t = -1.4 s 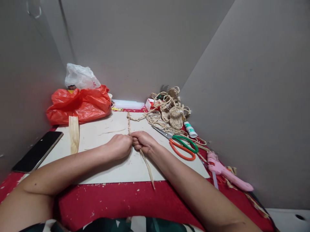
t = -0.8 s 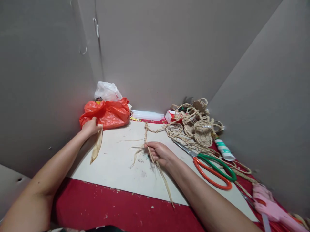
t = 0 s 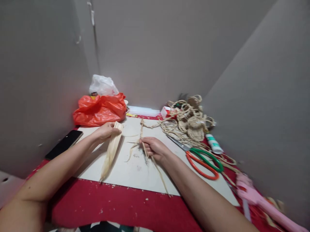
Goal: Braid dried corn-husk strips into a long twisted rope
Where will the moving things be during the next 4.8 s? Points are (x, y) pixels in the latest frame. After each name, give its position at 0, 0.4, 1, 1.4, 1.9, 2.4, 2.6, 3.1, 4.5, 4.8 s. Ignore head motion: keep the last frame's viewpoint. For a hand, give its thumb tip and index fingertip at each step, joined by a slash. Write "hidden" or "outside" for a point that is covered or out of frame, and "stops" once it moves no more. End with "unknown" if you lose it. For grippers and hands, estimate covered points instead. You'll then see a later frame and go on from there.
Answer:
wide dried corn husk: (111, 150) (129, 158) (133, 163) (136, 164) (123, 148) (111, 133) stops
left hand: (122, 133)/(122, 130) (143, 139)/(141, 139) (143, 143)/(140, 142) (145, 141)/(141, 140) unknown
right hand: (140, 140)/(142, 143) (142, 137)/(143, 141) (140, 139)/(147, 145) (141, 138)/(147, 143) (143, 141)/(145, 145) (141, 138)/(147, 142) (143, 135)/(147, 140) stops

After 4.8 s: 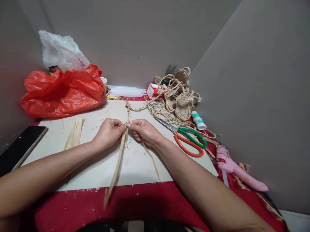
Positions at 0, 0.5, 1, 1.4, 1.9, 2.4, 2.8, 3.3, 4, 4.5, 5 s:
left hand: (129, 126)/(123, 134) (125, 124)/(128, 120) (127, 127)/(125, 132) (127, 126)/(124, 131) (126, 128)/(125, 134) (128, 130)/(121, 134) (130, 126)/(127, 130) (131, 131)/(128, 135) (125, 139)/(124, 138) (121, 121)/(121, 128) (126, 131)/(126, 137)
right hand: (126, 125)/(131, 130) (127, 126)/(127, 130) (127, 126)/(130, 132) (128, 128)/(128, 133) (131, 130)/(132, 136) (127, 137)/(127, 143) (132, 126)/(134, 135) (128, 127)/(133, 135) (127, 129)/(135, 135) (125, 131)/(126, 135) (126, 132)/(127, 136)

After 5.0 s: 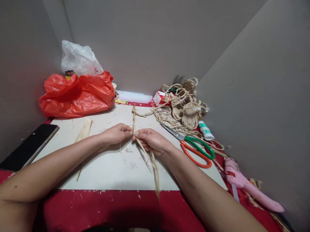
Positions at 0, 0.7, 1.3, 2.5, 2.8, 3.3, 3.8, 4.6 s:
right hand: (134, 136)/(135, 140) (135, 139)/(136, 145) (149, 125)/(149, 132) (137, 134)/(139, 136) (140, 133)/(140, 136) (139, 133)/(140, 137) (136, 136)/(136, 141) (130, 148)/(133, 146)

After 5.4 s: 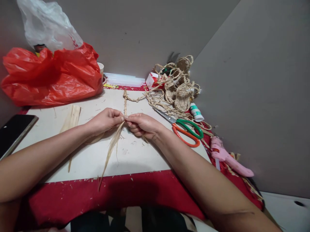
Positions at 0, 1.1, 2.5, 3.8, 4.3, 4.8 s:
braided corn-husk rope: (125, 109) (124, 110) (124, 111) (116, 113) (114, 126) (112, 137)
wide dried corn husk: (72, 119) (72, 119) (72, 119) (72, 119) (72, 119) (67, 101)
left hand: (128, 120)/(125, 125) (122, 129)/(120, 131) (125, 124)/(125, 129) (124, 126)/(116, 130) unknown
right hand: (123, 118)/(131, 124) (123, 122)/(133, 128) (126, 126)/(128, 131) (104, 155)/(115, 163) (72, 118)/(77, 120) (65, 86)/(67, 85)

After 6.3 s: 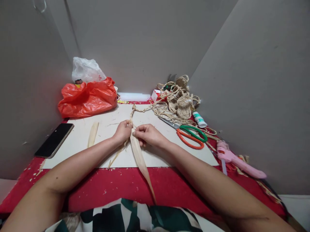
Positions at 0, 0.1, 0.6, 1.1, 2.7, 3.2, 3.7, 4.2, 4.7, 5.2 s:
braided corn-husk rope: (132, 117) (132, 117) (134, 116) (134, 117) (131, 135) (134, 118) stops
wide dried corn husk: (138, 155) (136, 156) (128, 156) (125, 159) (114, 101) (109, 122) stops
thin corn-husk strip: hidden hidden hidden hidden hidden (159, 127) (161, 131) (156, 145) (151, 150) (151, 150)
right hand: (133, 135)/(136, 138) (132, 135)/(135, 138) (134, 136)/(136, 139) (132, 138)/(135, 140) (108, 118)/(115, 124) (146, 113)/(147, 114) (141, 118)/(143, 119) (140, 127)/(141, 130) (135, 123)/(138, 132) (134, 126)/(139, 131)

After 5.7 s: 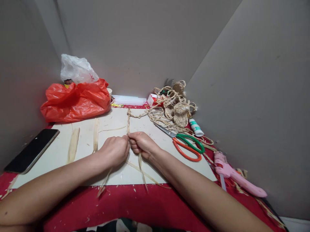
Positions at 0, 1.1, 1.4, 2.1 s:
left hand: (127, 143)/(126, 146) (131, 135)/(128, 141) (130, 136)/(128, 140) (133, 134)/(128, 138)
right hand: (127, 135)/(135, 141) (132, 137)/(132, 142) (135, 138)/(138, 144) (134, 128)/(138, 138)

